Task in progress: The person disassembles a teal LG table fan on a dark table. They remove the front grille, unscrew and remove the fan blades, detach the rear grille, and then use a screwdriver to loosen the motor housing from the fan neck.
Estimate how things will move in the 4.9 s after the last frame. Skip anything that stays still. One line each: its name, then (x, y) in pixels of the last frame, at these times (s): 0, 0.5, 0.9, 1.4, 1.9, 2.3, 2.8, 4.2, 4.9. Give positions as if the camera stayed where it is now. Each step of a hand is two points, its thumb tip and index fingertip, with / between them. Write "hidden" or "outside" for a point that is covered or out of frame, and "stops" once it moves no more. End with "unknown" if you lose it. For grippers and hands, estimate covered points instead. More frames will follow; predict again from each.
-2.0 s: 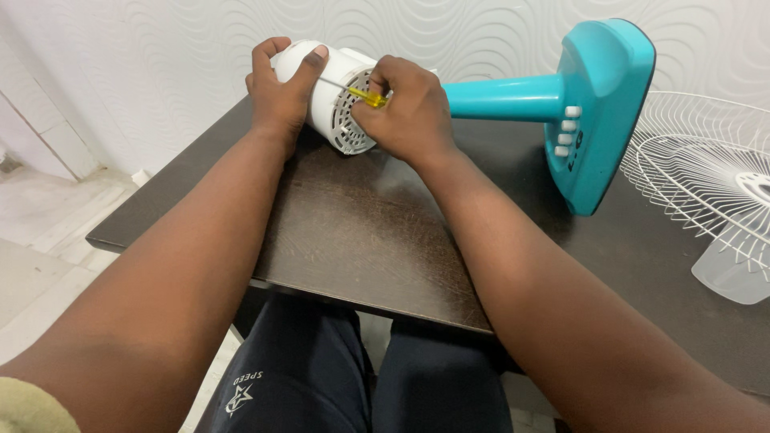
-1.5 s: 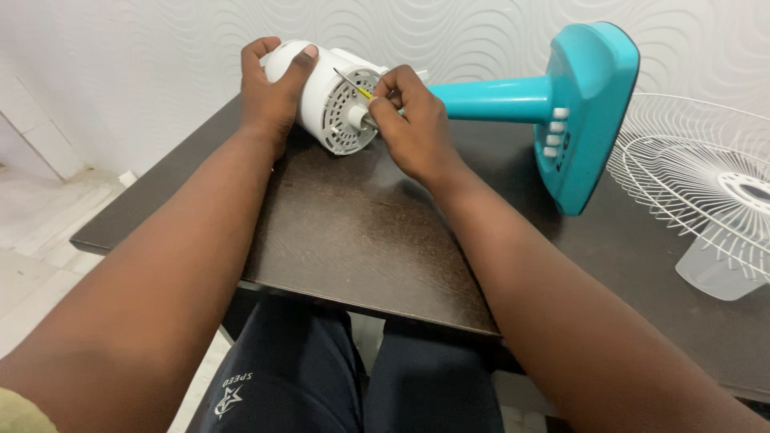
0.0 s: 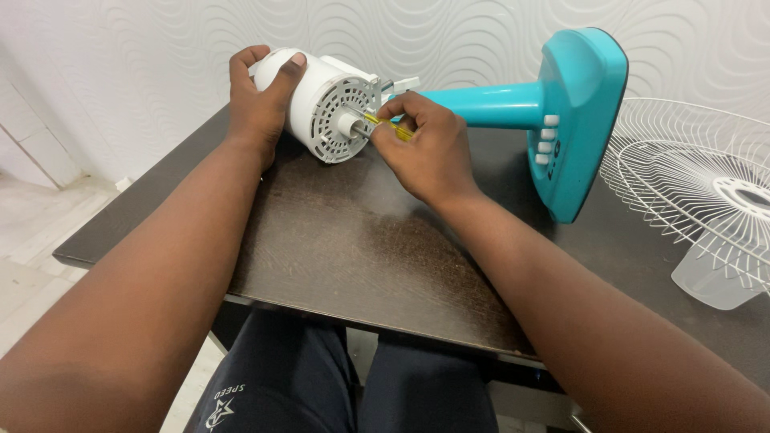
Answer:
small yellow-handled screwdriver: (386, 125) (386, 123) (384, 123) (384, 126) (388, 130) (390, 110) (365, 94) (349, 100) (363, 91)
left hand: (299, 61)/(266, 50) (298, 60)/(266, 49) (298, 60)/(266, 50) (300, 62)/(266, 52) (337, 136)/(282, 49) (331, 136)/(294, 53) stops
right hand: (381, 127)/(384, 121) (377, 123)/(384, 104) (377, 126)/(384, 92) (375, 134)/(376, 110) (375, 134)/(372, 114) (379, 118)/(384, 115) (354, 104)/(365, 105) (347, 110)/(358, 94) (362, 102)/(372, 103)

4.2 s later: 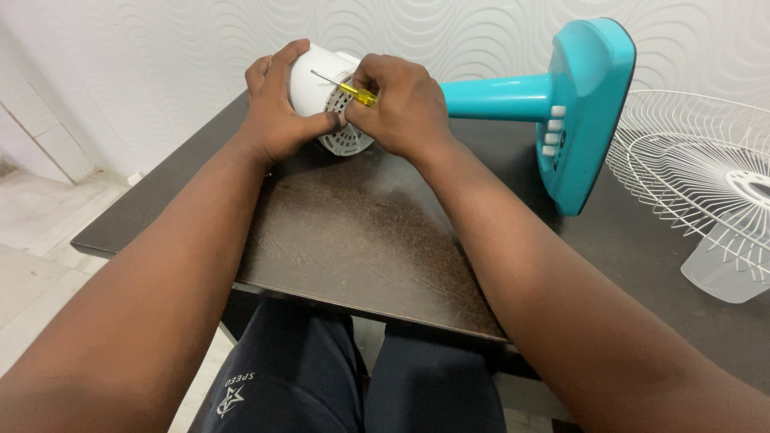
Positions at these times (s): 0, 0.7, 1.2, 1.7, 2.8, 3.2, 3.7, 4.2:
small yellow-handled screwdriver: (355, 93) (369, 83) (386, 109) (389, 106) (392, 103) (394, 118) stops
right hand: (353, 103)/(364, 87) (368, 94)/(378, 96) (396, 101)/(399, 112) (389, 110)/(398, 105) (395, 106)/(403, 113) (398, 113)/(404, 134) (393, 126)/(400, 129) (394, 114)/(398, 138)

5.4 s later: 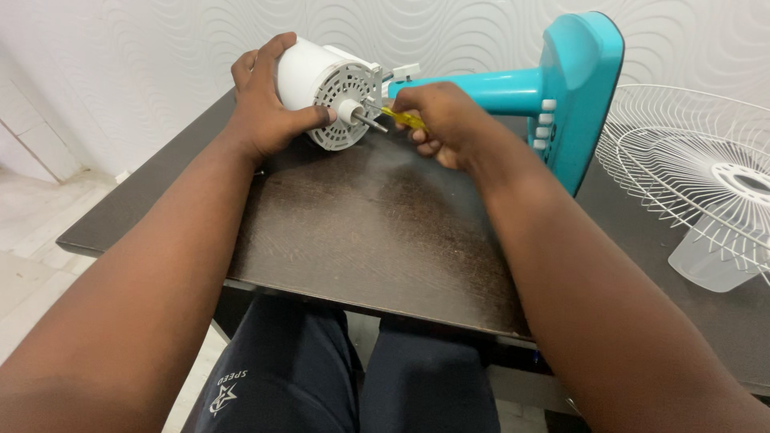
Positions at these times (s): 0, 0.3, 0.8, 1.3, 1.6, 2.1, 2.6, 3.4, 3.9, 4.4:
right hand: (399, 105)/(394, 115) (397, 111)/(393, 125) (388, 116)/(393, 136) (388, 119)/(390, 109) (389, 109)/(390, 92) (390, 115)/(393, 90) (394, 113)/(397, 88) (397, 116)/(410, 82) (388, 122)/(394, 92) (391, 123)/(395, 93)

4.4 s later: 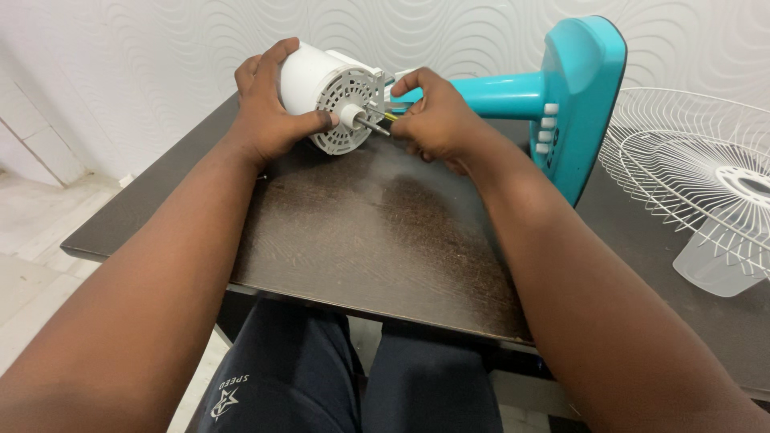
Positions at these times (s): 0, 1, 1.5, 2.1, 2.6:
right hand: (393, 125)/(397, 96) (394, 131)/(391, 101) (392, 119)/(385, 102) (400, 107)/(390, 108) (397, 113)/(403, 96)

